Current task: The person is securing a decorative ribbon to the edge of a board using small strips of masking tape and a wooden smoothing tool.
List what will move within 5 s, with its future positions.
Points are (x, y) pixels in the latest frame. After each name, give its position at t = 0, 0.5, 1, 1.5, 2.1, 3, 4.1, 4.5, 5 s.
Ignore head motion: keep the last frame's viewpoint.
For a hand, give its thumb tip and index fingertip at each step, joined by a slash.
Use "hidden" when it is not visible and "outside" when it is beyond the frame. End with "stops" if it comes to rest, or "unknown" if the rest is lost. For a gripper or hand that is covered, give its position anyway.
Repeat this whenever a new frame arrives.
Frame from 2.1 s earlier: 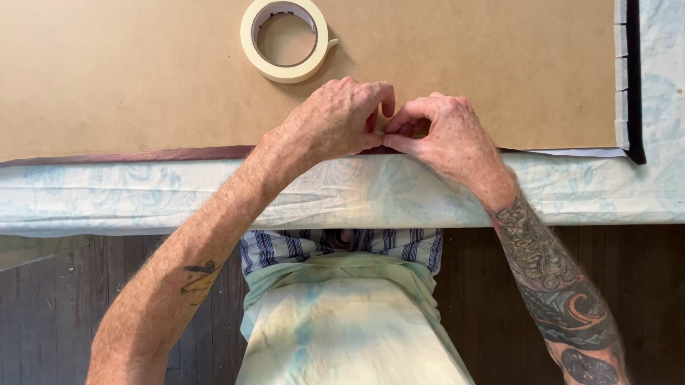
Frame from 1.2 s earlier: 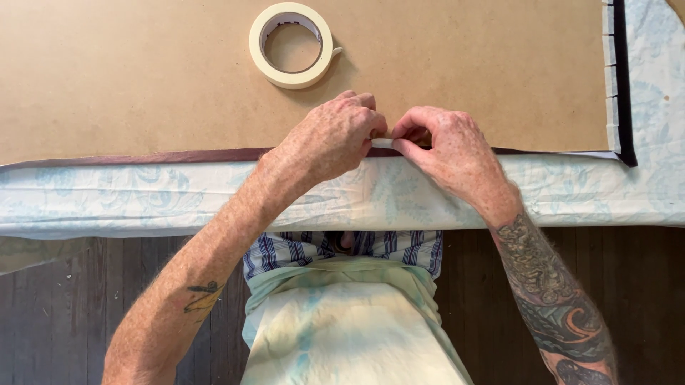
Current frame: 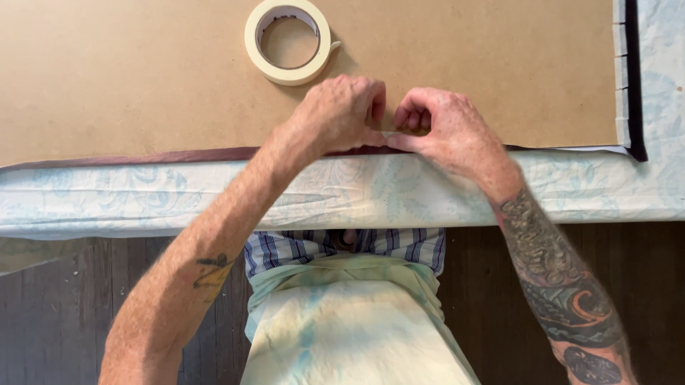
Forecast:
masking tape strip: hidden hidden hidden hidden hidden (347, 146) (359, 140) (355, 142) (350, 143)
maroon ribbon edging: (366, 151) (376, 146) (389, 150) (374, 153) (372, 159) (361, 159) (345, 162) (358, 162) (360, 159)
left hand: (378, 141)/(375, 123) (371, 138)/(374, 119) (368, 143)/(369, 140) (369, 133)/(369, 137) (377, 139)/(377, 140) (372, 138)/(374, 138) (354, 144)/(347, 141) (374, 144)/(371, 142) (372, 135)/(369, 137)
right hand: (388, 145)/(396, 128) (398, 143)/(397, 121) (408, 142)/(399, 128) (394, 145)/(394, 141) (387, 145)/(393, 143) (384, 144)/(399, 144) (384, 150)/(393, 150) (383, 148)/(393, 148) (387, 140)/(402, 143)

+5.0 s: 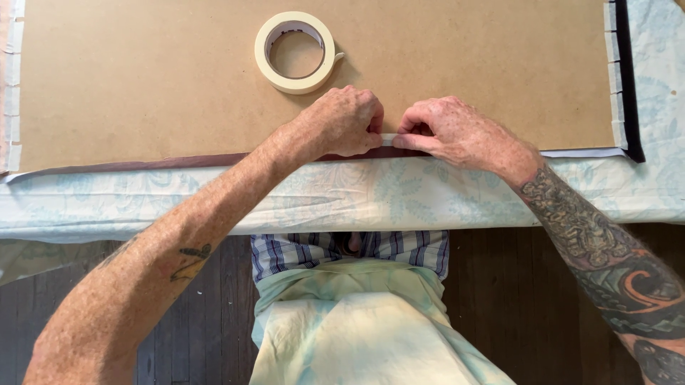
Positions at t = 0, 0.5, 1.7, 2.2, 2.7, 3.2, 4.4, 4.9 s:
maroon ribbon edging: (369, 154) (366, 154) (363, 159) (365, 161) (366, 157) (370, 152) (357, 154) (350, 154)
left hand: (379, 138)/(377, 140) (375, 139)/(375, 140) (372, 144)/(379, 132) (373, 157)/(354, 126) (372, 153)/(360, 115) (359, 149)/(345, 138) (347, 144)/(346, 144) (348, 137)/(348, 137)
right hand: (394, 141)/(408, 145) (393, 139)/(407, 144) (380, 149)/(414, 149) (395, 146)/(419, 138) (392, 149)/(417, 132) (400, 141)/(409, 131) (365, 141)/(376, 138) (359, 138)/(377, 135)

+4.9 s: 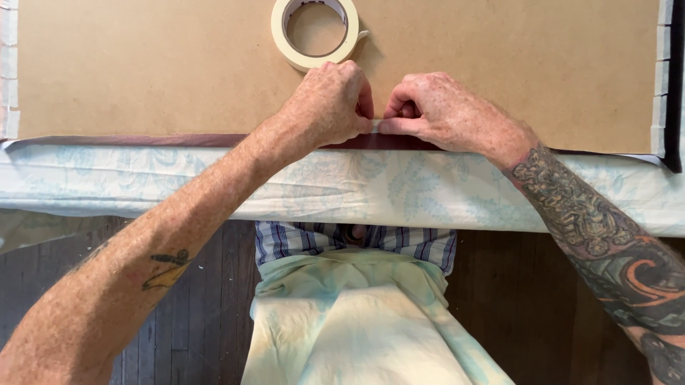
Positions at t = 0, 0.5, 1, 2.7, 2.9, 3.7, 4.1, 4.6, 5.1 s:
wooden-handled paintbrush: hidden hidden hidden hidden (575, 18) (463, 98) (478, 100) (512, 64) (513, 61)
maroon ribbon edging: (366, 142) (362, 144) (360, 148) (330, 129) stops
left hand: (366, 124)/(366, 124) (365, 108)/(361, 103) (366, 139)/(358, 132) (433, 197)/(403, 134) (430, 197)/(399, 132) (429, 194)/(401, 133) (431, 199)/(402, 130) (420, 169)/(396, 130) (416, 188)/(394, 133)
right hand: (378, 127)/(397, 125) (374, 132)/(390, 133) (382, 137)/(390, 115) outside (597, 34)/(584, 19) (457, 120)/(422, 115) (465, 120)/(425, 114) (507, 79)/(490, 62) (506, 79)/(499, 53)

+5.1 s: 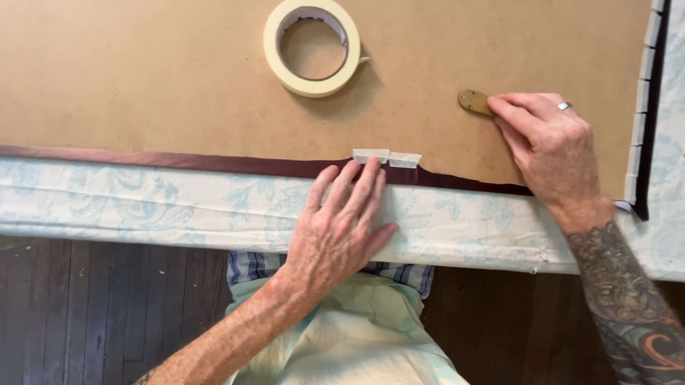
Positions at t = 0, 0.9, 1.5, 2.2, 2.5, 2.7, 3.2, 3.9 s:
wooden-handled paintbrush: (503, 109) (422, 142) (435, 148) (432, 141) (484, 118) (492, 123) stops
left hand: (399, 227)/(381, 170) (403, 244)/(373, 172) (404, 251)/(375, 174) (406, 243)/(375, 171) (393, 207)/(372, 163) (375, 165)/(369, 164) (374, 158)/(379, 159) (387, 160)/(378, 154)
right hand: (494, 125)/(490, 99) (410, 153)/(371, 147) (417, 158)/(377, 150) (432, 155)/(388, 147) (467, 130)/(449, 112) (430, 160)/(427, 139) (421, 163)/(418, 147) (420, 163)/(419, 153)

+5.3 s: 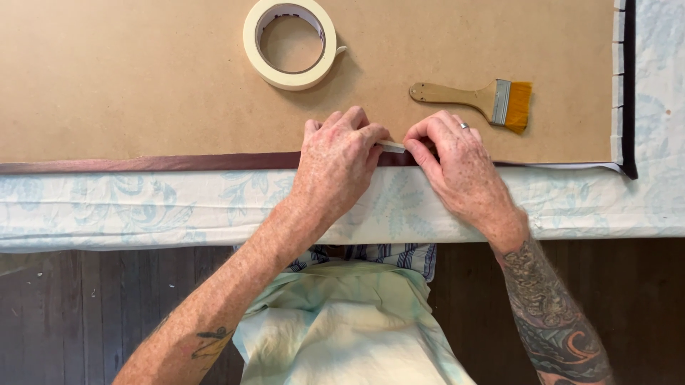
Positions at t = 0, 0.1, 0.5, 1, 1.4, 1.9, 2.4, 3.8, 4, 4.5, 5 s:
wooden-handled paintbrush: (476, 99) (476, 99) (476, 99) (476, 99) (476, 99) (476, 99) (476, 99) (438, 138) (438, 133) (455, 132) (441, 133)
maroon ribbon edging: (385, 159) (388, 161) (392, 162) (392, 164) (385, 166) (381, 171) (367, 180) (367, 162) stops
left hand: (375, 153)/(381, 144) (379, 152)/(380, 145) (381, 145)/(379, 144) (382, 145)/(376, 143) (389, 144)/(369, 141) (374, 139)/(363, 132) (383, 145)/(374, 135) (380, 177)/(369, 117) stops
right hand: (405, 141)/(410, 142) (405, 141)/(409, 141) (403, 148)/(407, 149) (402, 146)/(412, 151) (395, 145)/(416, 150) (391, 144)/(416, 151) (401, 149)/(427, 153) (429, 142)/(397, 140) (430, 142)/(395, 137) (457, 144)/(404, 135) (448, 147)/(393, 137)

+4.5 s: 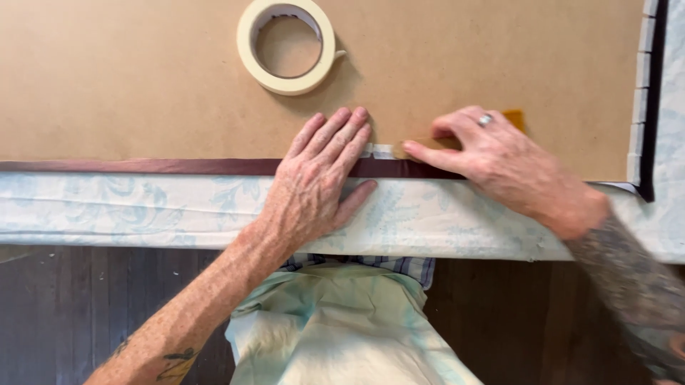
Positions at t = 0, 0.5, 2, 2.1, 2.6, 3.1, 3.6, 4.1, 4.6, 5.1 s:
masking tape roll: (286, 45) (286, 45) (291, 41) (291, 44) (302, 64) (300, 86) (319, 94) (299, 47) (301, 63) (305, 74)
wooden-handled paintbrush: (460, 139) (446, 139) (466, 43) stops
masking tape strip: hidden hidden hidden hidden hidden (373, 108) (393, 115) (440, 144) (482, 170) (434, 168)
left hand: (374, 182)/(368, 122) (374, 182)/(368, 123) (319, 112)/(321, 62) (315, 98)/(315, 51) (331, 111)/(330, 85) (344, 115)/(360, 76) (372, 123)/(373, 120) (341, 47)/(346, 49) (350, 108)/(356, 48) (427, 166)/(436, 158)
right hand: (463, 152)/(405, 141) (453, 154)/(394, 141) (439, 62)/(414, 57) (437, 64)/(412, 54) (353, 86)/(346, 49) (394, 105)/(385, 86) (384, 124)/(389, 108) (360, 164)/(357, 156) (464, 215)/(467, 182) (440, 176)/(444, 163)

